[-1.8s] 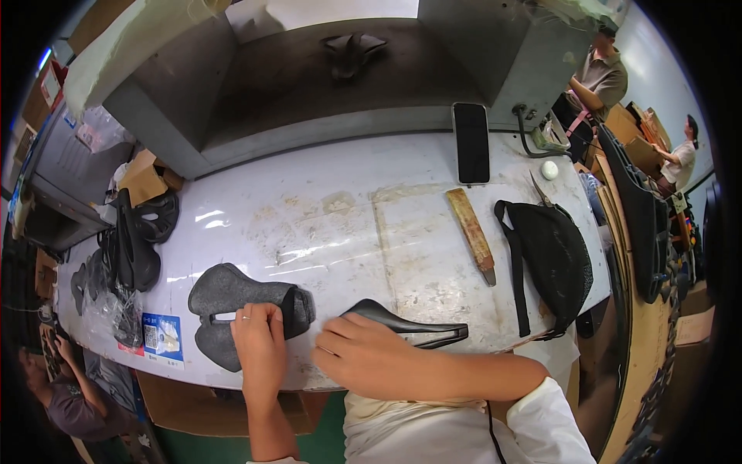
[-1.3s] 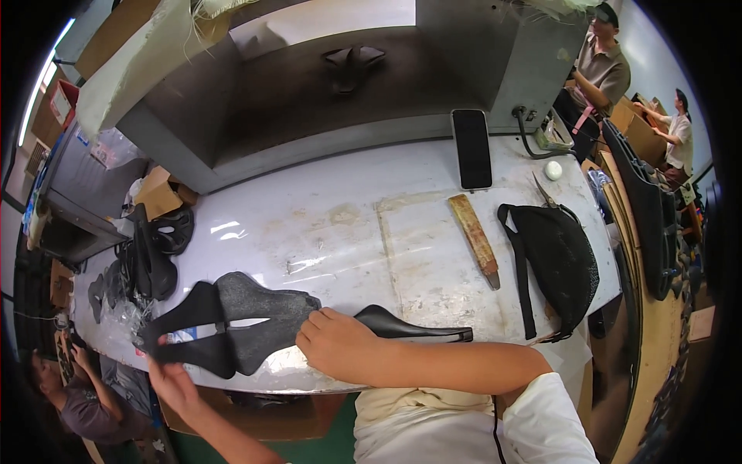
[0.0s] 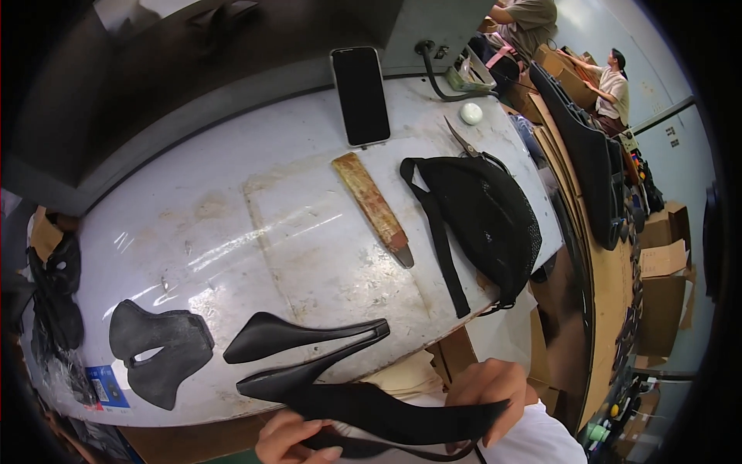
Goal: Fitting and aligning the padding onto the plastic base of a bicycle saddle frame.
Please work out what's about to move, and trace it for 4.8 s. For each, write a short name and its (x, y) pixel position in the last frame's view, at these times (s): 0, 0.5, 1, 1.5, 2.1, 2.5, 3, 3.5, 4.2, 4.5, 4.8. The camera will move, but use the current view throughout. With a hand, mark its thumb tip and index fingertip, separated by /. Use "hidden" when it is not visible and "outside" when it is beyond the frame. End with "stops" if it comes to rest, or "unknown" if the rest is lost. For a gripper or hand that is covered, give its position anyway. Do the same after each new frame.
black foam saddle padding: (388, 420) (302, 356) (293, 357) (298, 352) (339, 428) (301, 417) (346, 444) (407, 411) (433, 418) (432, 397) (418, 390)
black plastic saddle base: (301, 353) (301, 353) (301, 353) (299, 356) (344, 432) (327, 419) (366, 439) (416, 367) (441, 367) (422, 337) (414, 337)
left hand: (328, 456)/(284, 415) (282, 401)/(234, 357) (281, 408)/(227, 359) (288, 392)/(221, 362) outside/(248, 444) outside/(393, 457) (273, 420)/(272, 412) (305, 400)/(310, 390) (341, 419)/(344, 409) (341, 421)/(337, 419) (341, 422)/(345, 382)
right hand: (486, 445)/(485, 426) (389, 332)/(406, 338) (385, 334)/(403, 340) (385, 334)/(388, 316) (398, 332)/(317, 343) (361, 414)/(352, 377) (397, 420)/(393, 375) (382, 392)/(363, 374) (371, 405)/(366, 402) (367, 414)/(357, 404) (372, 416)/(363, 400)

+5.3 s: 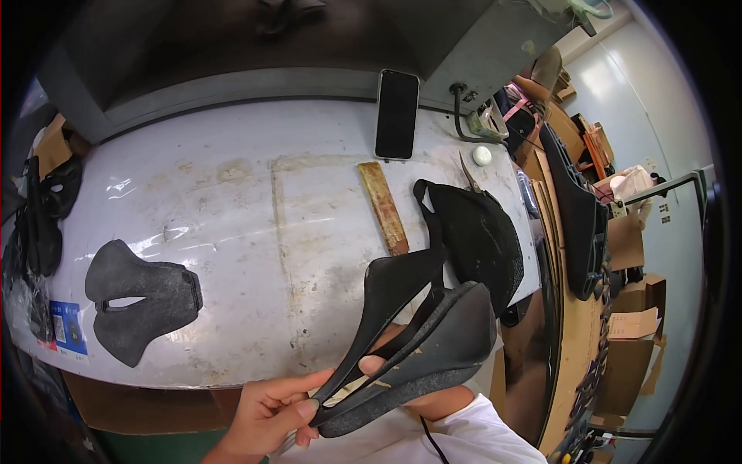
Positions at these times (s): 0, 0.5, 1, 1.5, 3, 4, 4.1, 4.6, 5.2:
black foam saddle padding: (406, 383) (403, 362) (358, 371) (368, 367) (355, 432) (349, 426) (358, 425) (299, 358) (346, 339)
black plastic saddle base: (408, 331) (400, 321) (345, 343) (346, 341) (351, 396) (327, 406) (336, 403) (326, 358) (323, 347)
left hand: (309, 405)/(324, 377) (318, 412)/(323, 377) (311, 351)/(267, 293) (308, 347)/(280, 300) (323, 416)/(307, 339) (332, 417)/(337, 392) (344, 417)/(339, 383) (293, 383)/(199, 327) (301, 406)/(265, 380)
right hand: (388, 379)/(388, 353) (345, 370)/(339, 360) (303, 369)/(304, 357) (308, 367)/(309, 354) (360, 390)/(367, 380) (355, 428)/(357, 394) (356, 420)/(349, 357) (370, 357)/(356, 350) (319, 412)/(317, 402)

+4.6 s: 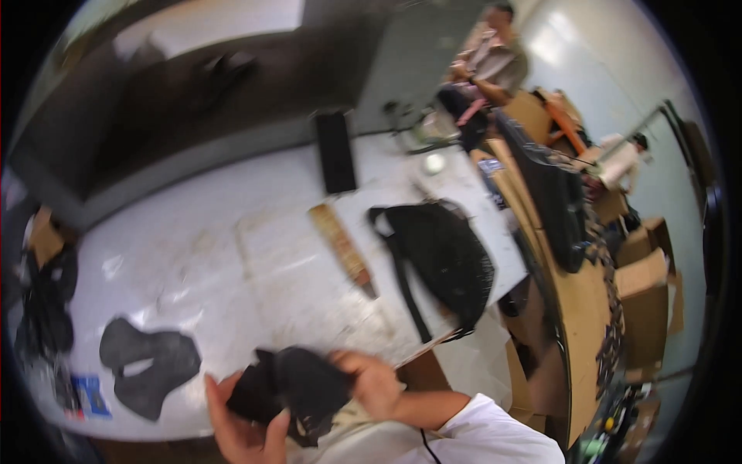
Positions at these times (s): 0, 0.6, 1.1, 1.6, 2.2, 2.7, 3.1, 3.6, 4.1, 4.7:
black foam saddle padding: (284, 392) (321, 370) (300, 362) (324, 396) (348, 418) (345, 429) (356, 424) (341, 406) (347, 409) (348, 399)
black plastic saddle base: (307, 389) (309, 379) (310, 373) (327, 419) (342, 446) (331, 453) (345, 449) (340, 432) (352, 435) (348, 412)
left hand: (283, 414)/(197, 378) (292, 432)/(258, 414) (262, 430)/(216, 377) (314, 428)/(278, 365) (325, 439)/(329, 397) (323, 445)/(329, 405) (336, 440)/(338, 408) (315, 440)/(306, 405) (325, 439)/(323, 405) (319, 438)/(308, 400)
right hand: (347, 382)/(336, 378) (305, 435)/(306, 428) (312, 345)/(296, 348) (325, 407)/(312, 406) (350, 410)/(348, 408) (340, 405)/(343, 398) (348, 416)/(344, 406) (332, 436)/(317, 415) (330, 402)/(325, 394) (344, 434)/(325, 419)

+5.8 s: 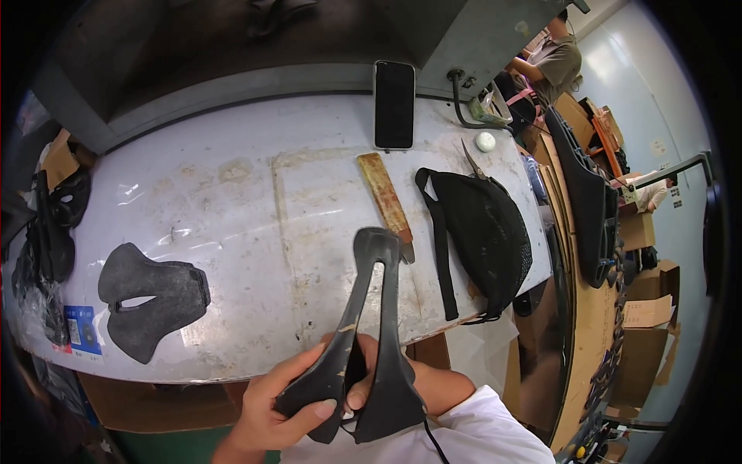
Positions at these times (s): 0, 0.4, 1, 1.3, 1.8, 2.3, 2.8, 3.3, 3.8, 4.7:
black foam saddle padding: (362, 354) (337, 341) (341, 339) (354, 344) (305, 307) (293, 307) (267, 295) (267, 303) (250, 316) (263, 394)
black plastic saddle base: (362, 365) (339, 350) (342, 350) (355, 355) (313, 315) (300, 312) (275, 303) (273, 310) (250, 312) (269, 416)
left hand: (329, 408)/(316, 349) (309, 382)/(291, 326) (314, 381)/(298, 329) (329, 385)/(314, 334) (297, 353)/(247, 301) (290, 377)/(230, 326) (261, 349)/(214, 305) (264, 355)/(220, 308) (236, 328)/(231, 296) (270, 342)/(287, 325)
right hand: (346, 404)/(314, 371) (345, 408)/(305, 372) (331, 400)/(303, 343) (336, 359)/(332, 294) (345, 379)/(356, 409) (341, 387)/(358, 408) (373, 423)/(367, 376) (361, 357)/(379, 301) (327, 393)/(332, 373) (311, 363)/(319, 369)

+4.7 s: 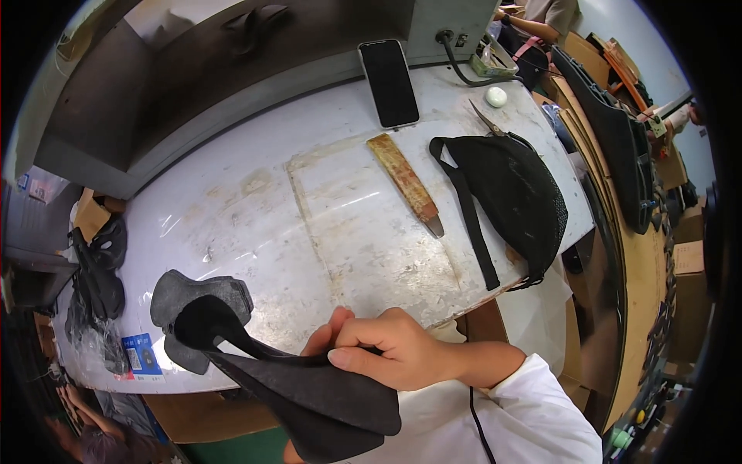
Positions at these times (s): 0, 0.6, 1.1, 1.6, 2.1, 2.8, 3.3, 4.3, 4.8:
black foam saddle padding: (304, 389) (301, 393) (335, 356) (351, 375) (265, 387) (323, 398) (334, 401) (322, 367) (252, 335)
black plastic saddle base: (311, 408) (312, 424) (322, 381) (321, 405) (268, 398) (324, 403) (334, 405) (322, 370) (253, 338)
left hand: (310, 339)/(325, 319) (304, 357)/(320, 321) (302, 362)/(308, 319) (310, 374)/(304, 319) (263, 343)/(282, 304) (278, 377)/(319, 315) (322, 362)/(325, 347) (293, 352)/(314, 325) (312, 354)/(298, 323)
right hand: (339, 353)/(350, 358) (329, 365)/(341, 367) (343, 348)/(369, 342) (355, 386)/(355, 393) (356, 328)/(343, 355) (330, 332)/(343, 330) (335, 331)/(345, 336) (355, 365)/(358, 382) (368, 325)/(361, 310)

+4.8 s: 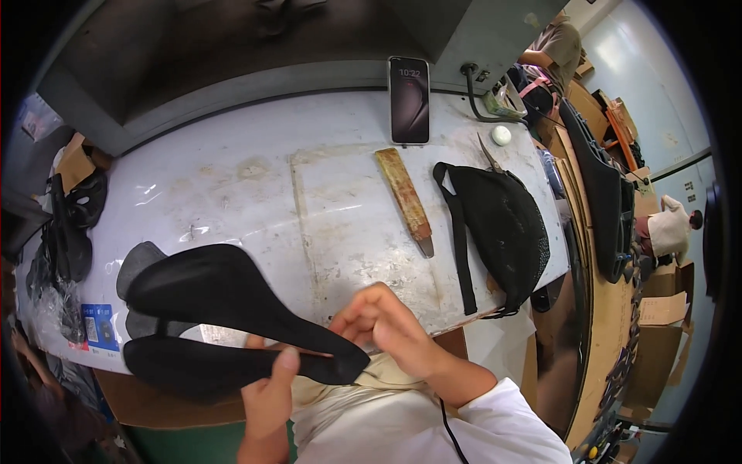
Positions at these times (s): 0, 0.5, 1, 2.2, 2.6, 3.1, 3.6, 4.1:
black foam saddle padding: (232, 325) (228, 342) (270, 395) (342, 374) (360, 400) (376, 391) (239, 17) (180, 55)
black plastic saddle base: (232, 328) (228, 346) (272, 398) (342, 378) (360, 402) (376, 394) (238, 20) (179, 58)
left hand: (293, 354)/(281, 319) (283, 364)/(265, 327) (292, 358)/(289, 322) (327, 340)/(321, 336) (322, 338)/(332, 342) (313, 331)/(317, 330) (197, 57)/(197, 43) (274, 49)/(257, 34)
right hand: (359, 332)/(351, 315) (337, 362)/(364, 337) (372, 319)/(375, 277) (341, 330)/(342, 317) (341, 335)/(356, 361) (381, 319)/(367, 333) (410, 299)/(398, 304) (402, 304)/(396, 305)

